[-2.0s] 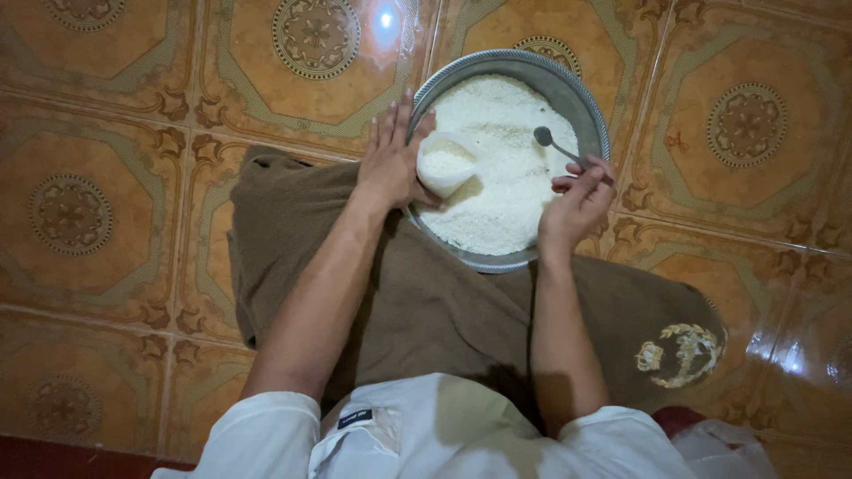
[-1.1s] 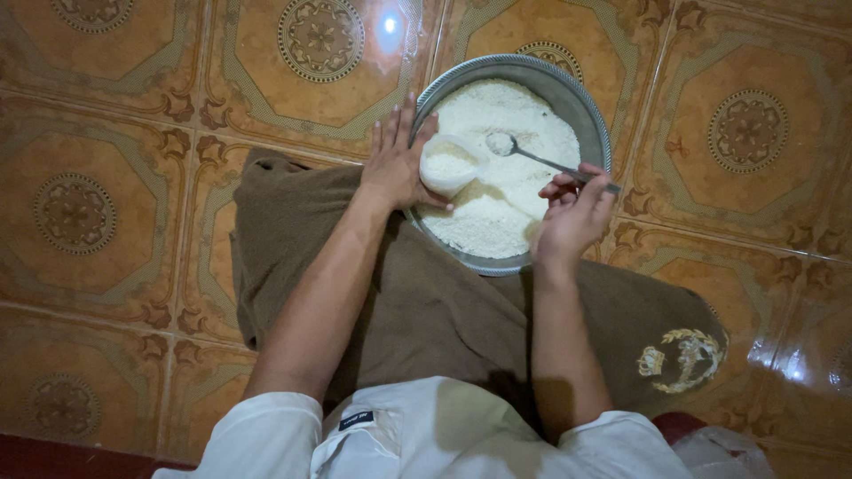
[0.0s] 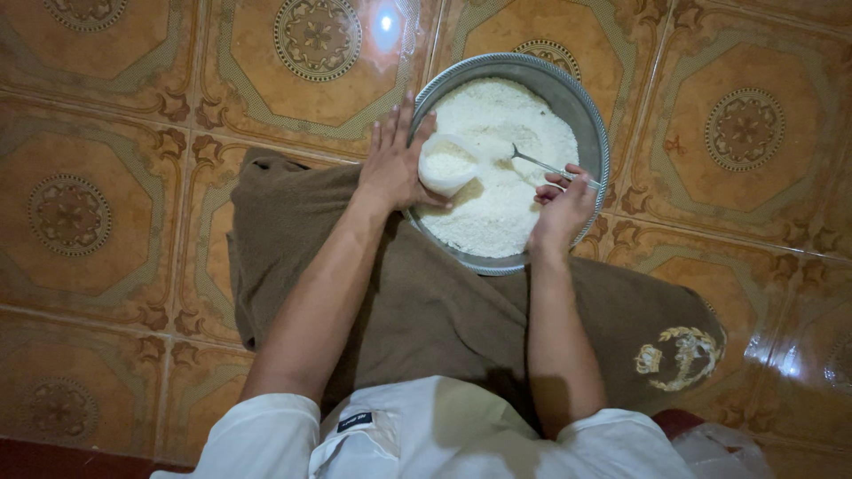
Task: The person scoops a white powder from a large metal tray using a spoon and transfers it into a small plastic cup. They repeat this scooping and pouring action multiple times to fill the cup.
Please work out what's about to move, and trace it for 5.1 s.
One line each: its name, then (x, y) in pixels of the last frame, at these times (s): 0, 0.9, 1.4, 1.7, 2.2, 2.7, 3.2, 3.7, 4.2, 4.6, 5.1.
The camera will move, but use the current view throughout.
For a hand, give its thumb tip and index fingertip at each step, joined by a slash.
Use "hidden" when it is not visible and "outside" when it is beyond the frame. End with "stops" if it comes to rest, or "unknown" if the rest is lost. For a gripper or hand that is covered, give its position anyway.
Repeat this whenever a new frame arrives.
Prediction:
metal spoon: (539, 164) (512, 168) (545, 172) (544, 171) (520, 167) (558, 165) (547, 169) (521, 165) (564, 159) (529, 171) (549, 162)
right hand: (587, 177)/(568, 169) (569, 181)/(546, 172) (584, 169)/(564, 171) (598, 177)/(574, 174) (583, 175)/(556, 169) (599, 170)/(578, 167) (603, 174)/(581, 171) (580, 174)/(554, 167) (603, 173)/(584, 167) (573, 172)/(553, 170) (613, 173)/(589, 167)

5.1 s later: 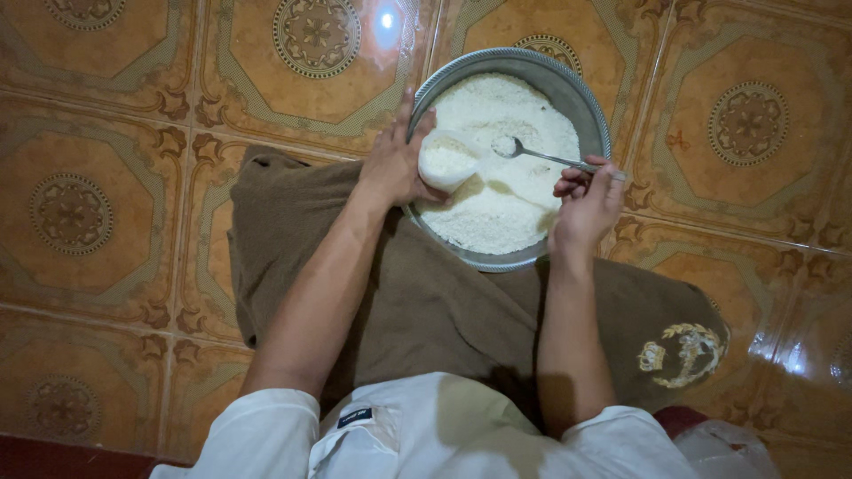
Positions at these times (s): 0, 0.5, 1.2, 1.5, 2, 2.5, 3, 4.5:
right hand: (612, 168)/(588, 162) (602, 171)/(579, 162) (593, 165)/(569, 165) (611, 169)/(586, 163) (597, 173)/(574, 165) (588, 165)/(573, 162) (602, 167)/(581, 159) (599, 172)/(575, 166)

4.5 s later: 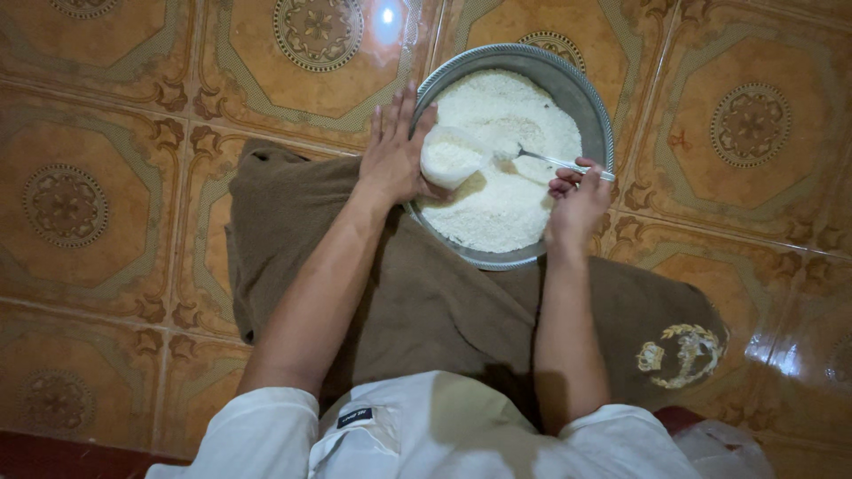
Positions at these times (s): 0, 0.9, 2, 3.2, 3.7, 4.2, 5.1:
left hand: (446, 203)/(433, 102) (441, 204)/(433, 105) (443, 205)/(434, 104) (441, 204)/(435, 108) (439, 198)/(437, 108) (446, 207)/(432, 107) (456, 180)/(444, 177)

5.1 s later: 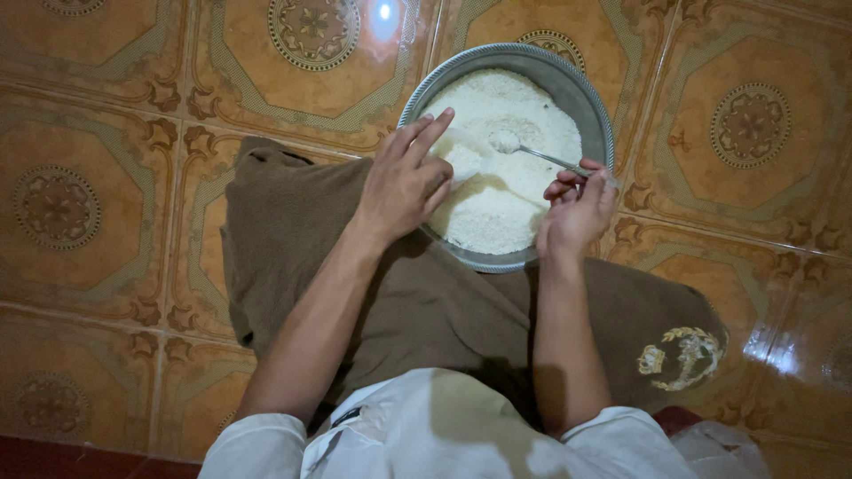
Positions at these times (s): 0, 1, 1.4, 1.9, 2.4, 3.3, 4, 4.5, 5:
metal spoon: (546, 157) (477, 177) (469, 179) (451, 180) (462, 163) (476, 160) (463, 174) (455, 174) (457, 176)
left hand: (453, 184)/(442, 181) (449, 183)/(439, 177) (427, 141)/(419, 140) (435, 140)/(424, 121) (433, 125)/(432, 111) (432, 129)/(429, 106) (429, 121)/(423, 112) (419, 120)/(415, 109) (422, 125)/(418, 110)
right hand: (606, 176)/(583, 167) (509, 180)/(497, 178) (496, 175)/(483, 177) (463, 177)/(455, 176) (489, 173)/(481, 170) (498, 172)/(493, 171) (485, 176)/(477, 176) (480, 175)/(470, 172) (480, 175)/(469, 174)

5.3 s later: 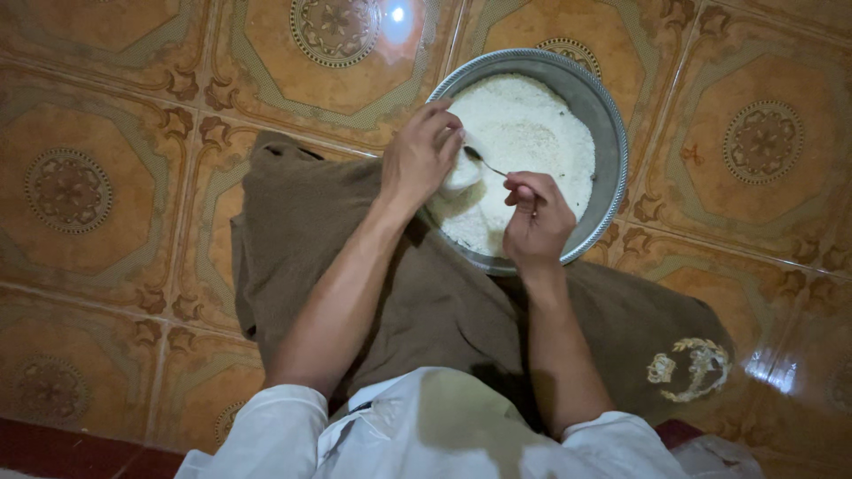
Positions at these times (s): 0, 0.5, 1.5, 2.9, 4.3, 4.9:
metal spoon: (494, 169) (530, 167) (557, 169) (547, 166) (546, 162) (529, 162)
left hand: (461, 133)/(457, 125) (450, 126)/(436, 114) (442, 208)/(431, 110) (454, 208)/(424, 108) stops
right hand: (522, 181)/(512, 176) (576, 192)/(555, 178) (613, 180)/(594, 175) (604, 182)/(582, 174) (597, 182)/(577, 172) (581, 188)/(557, 174)

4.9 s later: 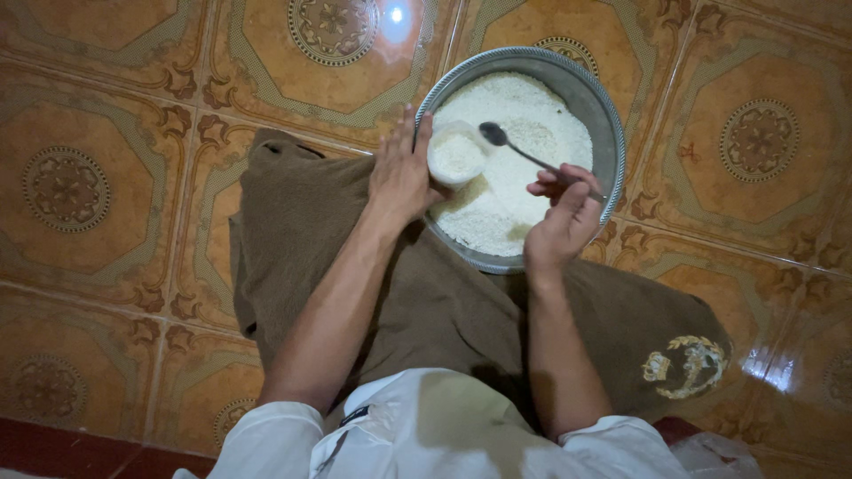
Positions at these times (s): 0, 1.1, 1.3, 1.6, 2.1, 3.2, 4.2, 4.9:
metal spoon: (532, 158) (555, 156) (527, 158) (538, 158) (538, 166) (565, 155) (546, 156) (560, 164)
right hand: (585, 185)/(561, 171) (616, 180)/(594, 168) (586, 176)/(561, 165) (593, 182)/(567, 169) (581, 176)/(559, 172) (607, 177)/(587, 168) (611, 170)/(584, 159) (590, 175)/(576, 168)

